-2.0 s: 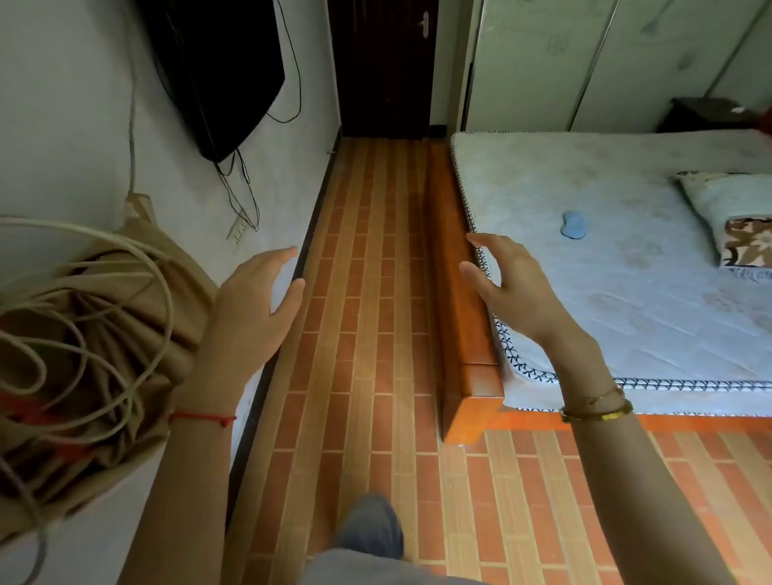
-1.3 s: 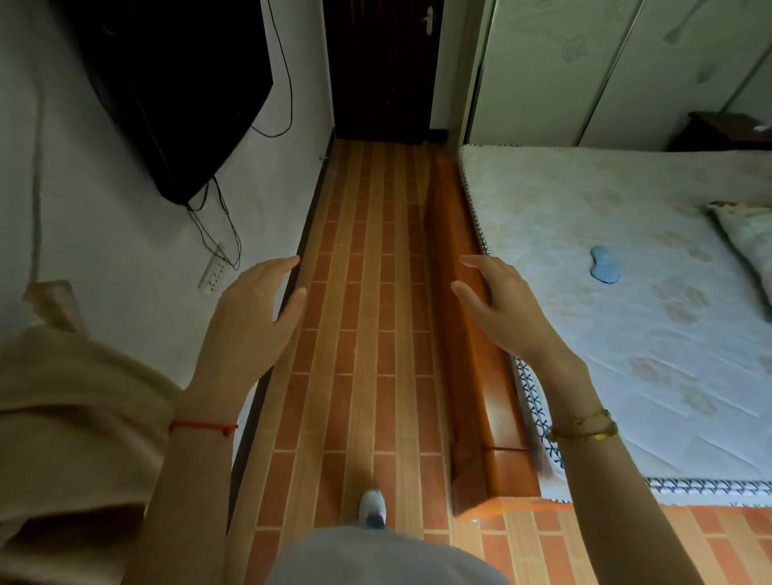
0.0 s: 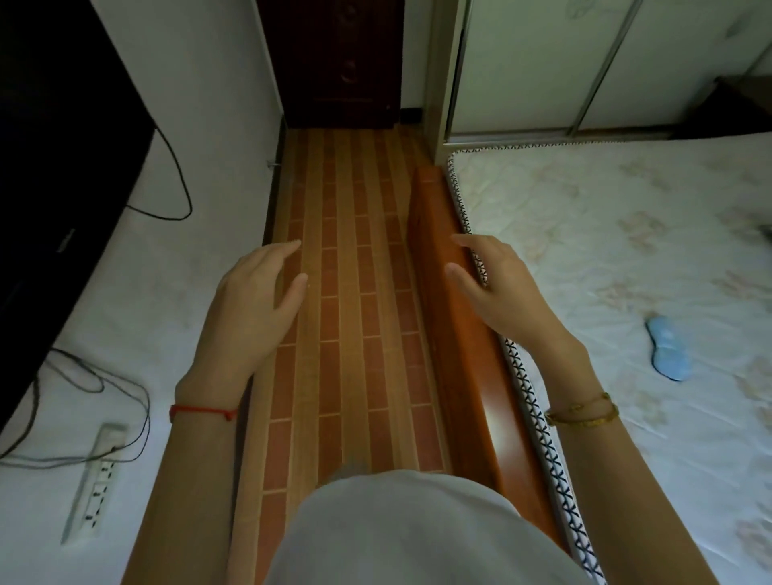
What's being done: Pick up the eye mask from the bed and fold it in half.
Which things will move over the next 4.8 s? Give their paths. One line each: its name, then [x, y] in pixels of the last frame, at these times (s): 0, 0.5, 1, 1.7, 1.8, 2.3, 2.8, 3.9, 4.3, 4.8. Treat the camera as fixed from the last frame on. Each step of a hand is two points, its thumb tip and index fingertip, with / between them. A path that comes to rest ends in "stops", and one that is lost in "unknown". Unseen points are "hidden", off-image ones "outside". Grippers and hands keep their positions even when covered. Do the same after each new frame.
blue eye mask: [667, 347] [667, 347] [667, 347] [667, 347] [667, 347] [667, 347] [667, 347] [663, 350] [632, 341] [575, 338]
left hand: [301, 275]/[297, 240] [398, 158]/[405, 140] [470, 123]/[488, 113] [542, 160]/[566, 157] [551, 166]/[574, 162] [617, 191]/[634, 188] [675, 244]/[685, 246] [650, 324]/[655, 323] [612, 317]/[616, 315] [558, 311]/[563, 310]
right hand: [450, 264]/[454, 238] [488, 188]/[499, 178] [521, 177]/[544, 178] [577, 230]/[604, 237] [587, 237]/[615, 245] [655, 269]/[679, 281] [713, 310]/[726, 324] [662, 376]/[670, 385] [645, 367]/[655, 373] [584, 362]/[583, 369]

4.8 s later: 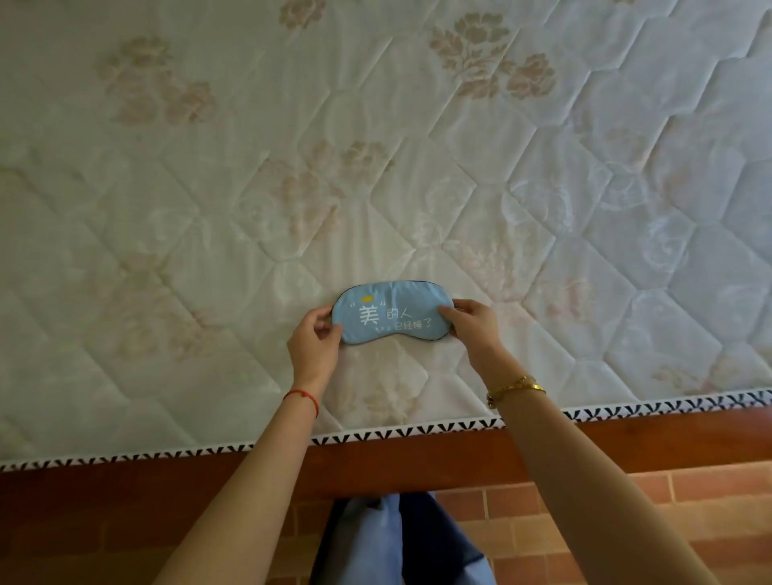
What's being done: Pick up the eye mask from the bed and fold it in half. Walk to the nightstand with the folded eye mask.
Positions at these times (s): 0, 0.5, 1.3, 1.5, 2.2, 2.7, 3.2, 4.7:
blue eye mask: [393, 310] [406, 319] [351, 342] [352, 342] [382, 340] [381, 339] [392, 391] hidden
left hand: [338, 324]/[332, 309] [391, 332]/[384, 313] [299, 340]/[328, 344] [299, 344]/[326, 344] [359, 354]/[357, 333] [367, 355]/[354, 333] [374, 418]/[354, 379] unknown
right hand: [439, 310]/[443, 308] [431, 320]/[426, 313] [353, 361]/[353, 339] [356, 354]/[354, 339] [413, 333]/[421, 326] [407, 337]/[408, 335] [423, 389]/[423, 371] outside

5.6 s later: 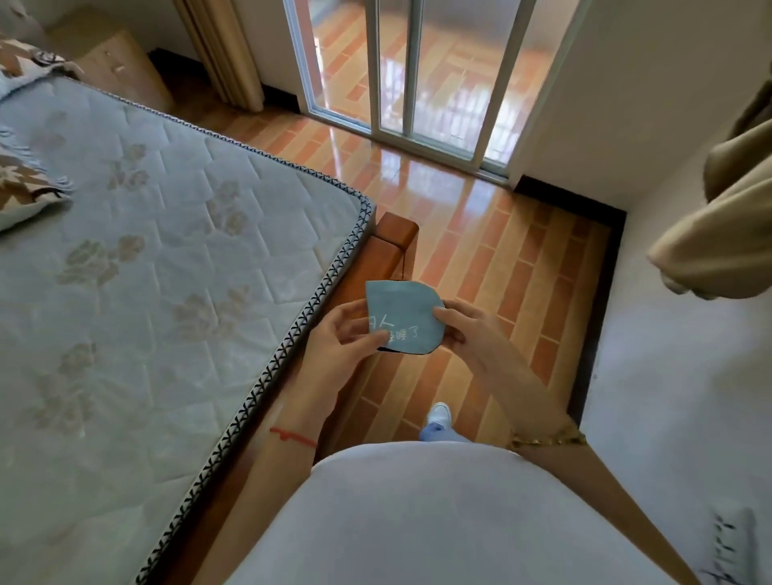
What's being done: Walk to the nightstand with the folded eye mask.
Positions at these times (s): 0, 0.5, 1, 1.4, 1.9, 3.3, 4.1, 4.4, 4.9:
blue eye mask: [404, 316] [518, 224] [519, 132] [488, 44] [436, 13] outside outside outside outside
left hand: [389, 338]/[372, 307] [508, 235]/[488, 214] [507, 140]/[494, 126] [479, 52]/[466, 41] [431, 17]/[416, 8] outside outside outside outside
right hand: [432, 308]/[425, 303] [542, 221]/[538, 216] [540, 129]/[538, 124] [507, 40]/[506, 35] [450, 10]/[443, 12] outside outside outside outside

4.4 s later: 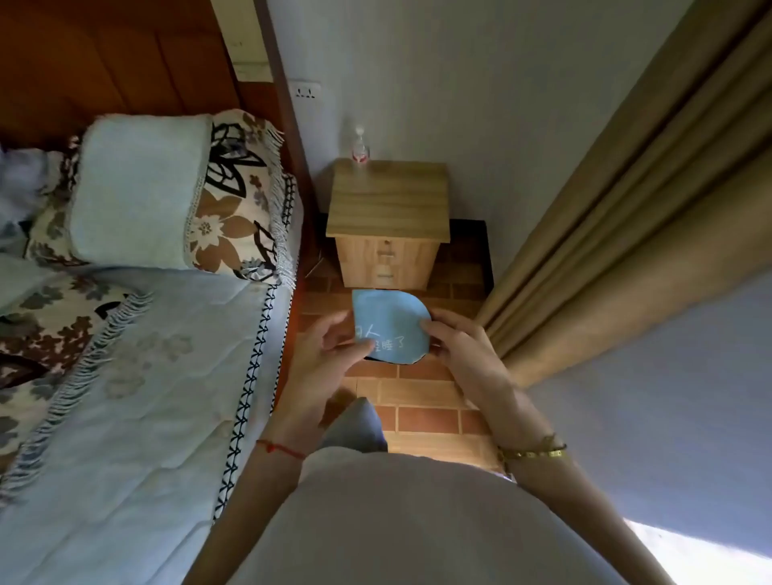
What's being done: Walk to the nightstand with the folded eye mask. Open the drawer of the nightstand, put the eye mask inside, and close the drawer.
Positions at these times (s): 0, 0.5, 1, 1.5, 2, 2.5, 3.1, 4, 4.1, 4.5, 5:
blue eye mask: [391, 326] [385, 199] [386, 198] [385, 253] [385, 273] [392, 275] [395, 282] [391, 285] [390, 287] stops
wooden nightstand drawer with lock: [386, 250] [386, 250] [386, 250] [386, 250] [386, 250] [386, 250] [384, 252] [385, 267] [386, 270] [384, 283] [383, 286]
left hand: [374, 344]/[357, 313] [370, 208]/[365, 192] [375, 204]/[371, 191] [377, 258]/[372, 248] [375, 275]/[374, 268] [379, 263]/[383, 265] [380, 256]/[383, 258] [380, 282]/[384, 282] [380, 284]/[387, 286] [378, 292]/[382, 294] [374, 288]/[377, 293]
right hand: [419, 323]/[411, 317] [407, 199]/[406, 188] [403, 198]/[402, 187] [397, 254]/[394, 250] [396, 273]/[393, 271] [403, 275]/[400, 274] [405, 280]/[402, 280] [403, 283]/[401, 281] [402, 285]/[400, 283] stops

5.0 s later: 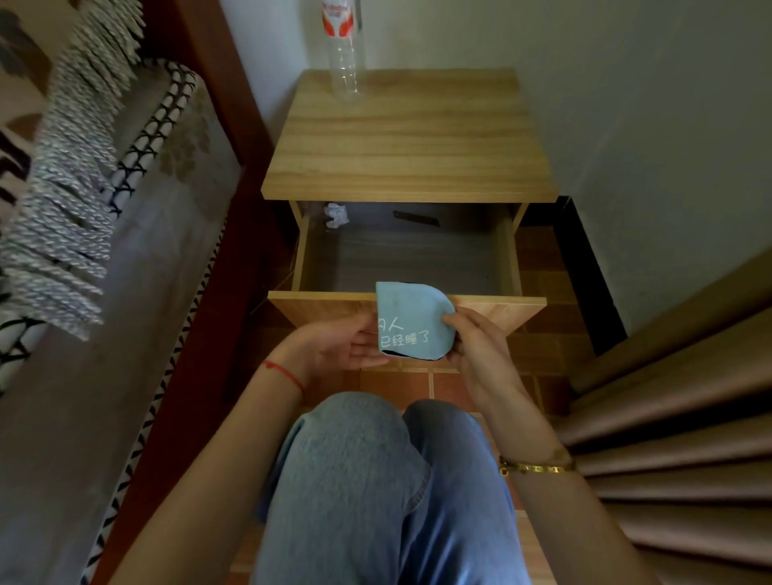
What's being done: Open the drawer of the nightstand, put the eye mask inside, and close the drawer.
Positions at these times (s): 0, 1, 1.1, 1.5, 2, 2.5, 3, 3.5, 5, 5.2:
blue eye mask: [415, 320] [397, 230] [397, 233] [403, 246] [405, 254] stops
wooden nightstand drawer with lock: [405, 309] [405, 309] [405, 309] [405, 309] [405, 309] [405, 309] [405, 309] [405, 313] [409, 284] [407, 270]
left hand: [384, 316]/[391, 329] [387, 256]/[382, 248] [388, 260]/[384, 252] [391, 267]/[388, 261] [390, 263]/[388, 262] [383, 255]/[383, 252] [363, 267]/[372, 267] [376, 309]/[377, 309] [371, 266]/[381, 269] [374, 252]/[379, 256]
right hand: [443, 313]/[439, 306] [424, 243]/[429, 241] [423, 247]/[430, 244] [424, 265]/[431, 262] [422, 267]/[432, 264] [436, 254]/[437, 257] [456, 265]/[451, 265] [440, 311]/[434, 312] [456, 268]/[440, 272] [454, 251]/[440, 255]

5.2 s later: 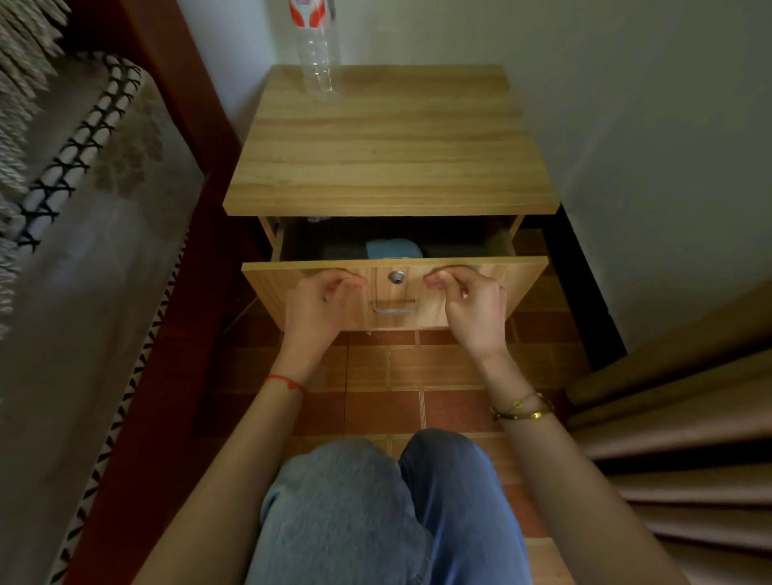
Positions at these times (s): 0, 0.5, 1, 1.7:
wooden nightstand drawer with lock: [394, 293] [392, 262] [391, 247] [390, 245]
left hand: [356, 276]/[363, 279] [350, 259]/[362, 254] [353, 273]/[360, 248] [345, 274]/[347, 254]
right hand: [447, 272]/[431, 276] [436, 243]/[424, 248] [429, 241]/[422, 240] [408, 254]/[411, 243]

